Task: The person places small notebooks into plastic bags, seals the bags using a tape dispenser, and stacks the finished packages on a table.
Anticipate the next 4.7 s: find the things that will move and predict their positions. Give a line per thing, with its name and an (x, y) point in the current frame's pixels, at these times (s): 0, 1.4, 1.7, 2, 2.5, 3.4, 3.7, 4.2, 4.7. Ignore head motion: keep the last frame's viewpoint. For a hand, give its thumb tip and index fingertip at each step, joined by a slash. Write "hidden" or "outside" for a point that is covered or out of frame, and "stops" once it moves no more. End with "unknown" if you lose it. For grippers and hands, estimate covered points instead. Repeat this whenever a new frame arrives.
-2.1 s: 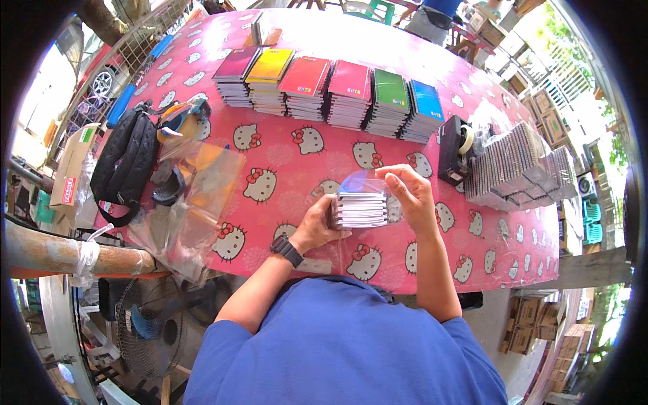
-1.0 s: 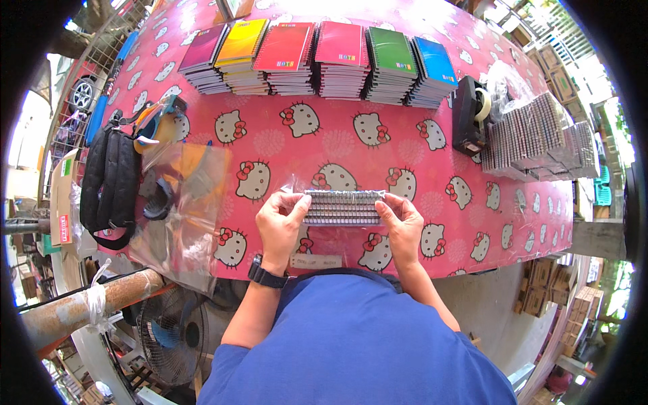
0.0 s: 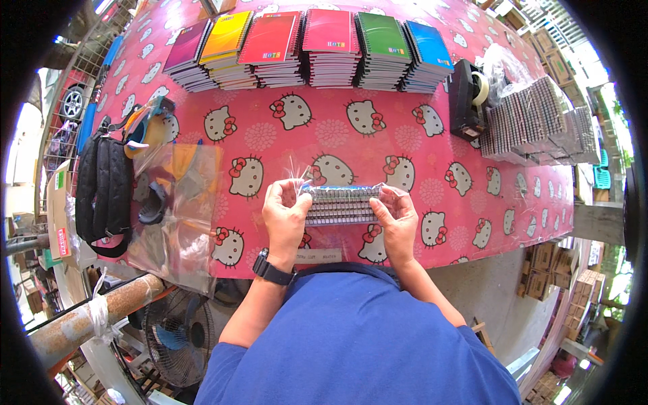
bundle of spiral notebooks in clear plastic: (341, 205) (338, 206) (336, 204) (339, 197) (334, 199) (354, 193) (364, 196) (353, 198) (415, 186)
left hand: (304, 192)/(300, 186) (303, 214)/(284, 183) (314, 214)/(294, 183) (276, 178)/(278, 177) (315, 221)/(320, 179) (374, 208)/(380, 172) (361, 234)/(345, 170) (358, 233)/(330, 175) (400, 354)/(433, 320)
right hand: (373, 201)/(383, 188) (369, 200)/(376, 188) (371, 200)/(376, 182) (391, 181)/(385, 181) (356, 221)/(354, 179) (438, 194)/(437, 180) (373, 240)/(378, 172) (363, 226)/(369, 177) (436, 198)/(419, 166)

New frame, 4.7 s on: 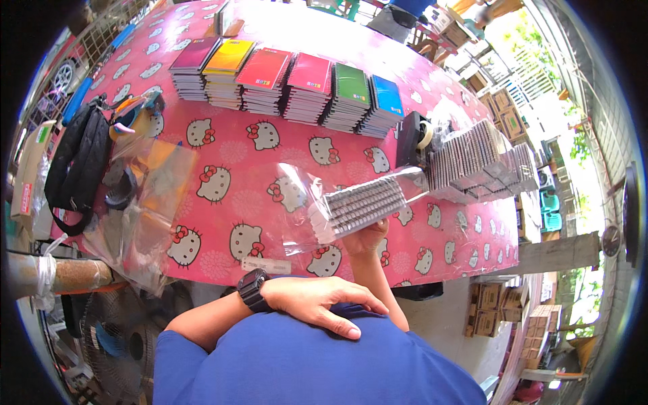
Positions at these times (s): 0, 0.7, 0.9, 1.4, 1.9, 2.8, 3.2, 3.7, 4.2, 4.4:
bundle of spiral notebooks in clear plastic: (362, 206) (373, 222) (371, 229) (355, 228) (337, 216) (307, 213) (304, 212) (301, 221) stops
left hand: (357, 339)/(385, 312) (307, 214)/(299, 194) (305, 223)/(294, 193) (268, 210)/(263, 194) (329, 244)/(328, 193) (292, 246)/(289, 209) (290, 242)/(292, 214) (278, 264)/(295, 226) (275, 260)/(295, 225) (275, 258)/(297, 228)
right hand: (381, 216)/(367, 190) (410, 214)/(392, 192) (405, 210)/(393, 194) (405, 227)/(383, 195) (354, 215)/(342, 192) (327, 244)/(327, 220) (331, 249)/(313, 226) (336, 260)/(308, 236) (332, 261)/(299, 239) (334, 201)/(319, 189)

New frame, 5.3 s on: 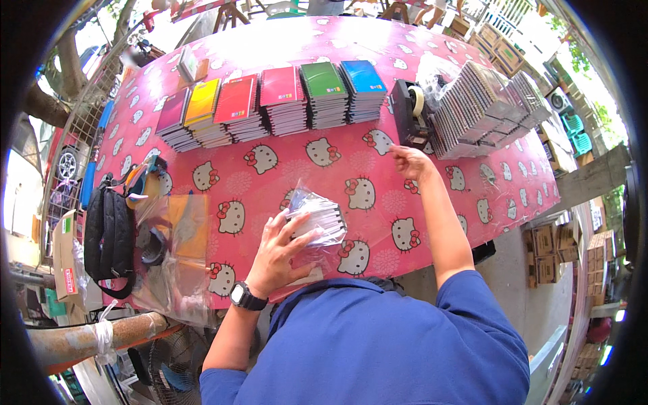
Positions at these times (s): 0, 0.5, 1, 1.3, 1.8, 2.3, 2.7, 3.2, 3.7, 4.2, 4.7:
bundle of spiral notebooks in clear plastic: (317, 221) (312, 225) (308, 221) (310, 224) (310, 228) (306, 228) (308, 230) (307, 228) (312, 226) (346, 208) (318, 219)
left hand: (308, 268)/(317, 234) (305, 276)/(319, 234) (313, 245)/(310, 233) (311, 235)/(282, 192) (311, 233)/(300, 213) (326, 260)/(313, 226) (331, 264)/(322, 228) (325, 267)/(322, 229) (326, 264)/(312, 220) (338, 231)/(316, 175) (326, 243)/(278, 182)
right hand: (391, 145)/(390, 149) (300, 221)/(317, 211) (322, 238)/(321, 230) (314, 212)/(313, 207) (314, 240)/(322, 222) (321, 187)/(323, 185) (419, 119)/(422, 124) (364, 148)/(366, 152) (310, 213)/(319, 209) (363, 248)/(357, 236) (331, 245)/(327, 190)

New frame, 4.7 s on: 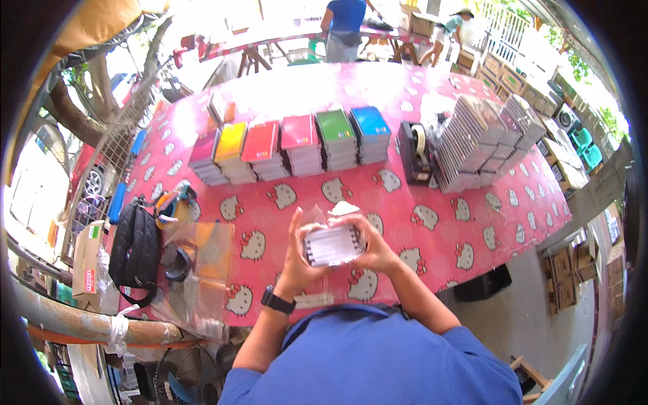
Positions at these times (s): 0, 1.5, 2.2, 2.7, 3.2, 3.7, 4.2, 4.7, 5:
left hand: (339, 266)/(300, 210) (305, 254)/(303, 247) (318, 270)/(335, 247) (329, 280)/(337, 248) (328, 282)/(343, 247) (333, 275)/(338, 246) (335, 240)/(332, 228) (329, 243)/(324, 223) (338, 264)/(332, 220)
right hand: (343, 267)/(341, 219) (354, 272)/(348, 250) (377, 213)/(372, 186) (420, 160)/(422, 165) (343, 202)/(348, 214) (370, 240)/(378, 224) (342, 220)/(338, 211) (333, 227)/(331, 222) (346, 261)/(340, 221)

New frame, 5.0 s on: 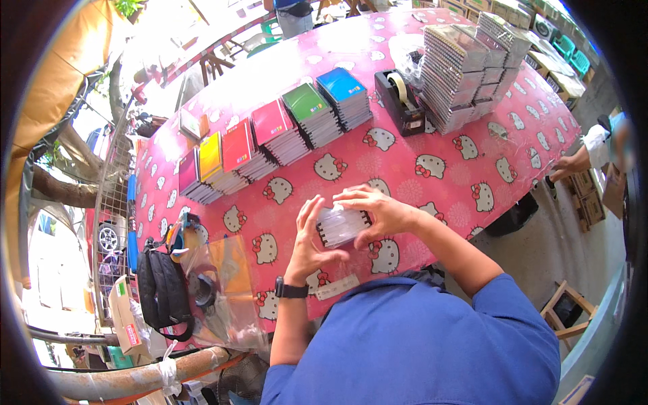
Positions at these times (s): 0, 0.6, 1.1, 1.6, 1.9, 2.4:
left hand: (349, 247)/(329, 204) (334, 222)/(327, 206) (352, 237)/(336, 216) (373, 252)/(358, 220) stops
right hand: (356, 241)/(338, 202) (345, 233)/(350, 225) (345, 209)/(346, 202) (415, 104)/(422, 110) (423, 124)/(424, 127) (349, 215)/(361, 197)

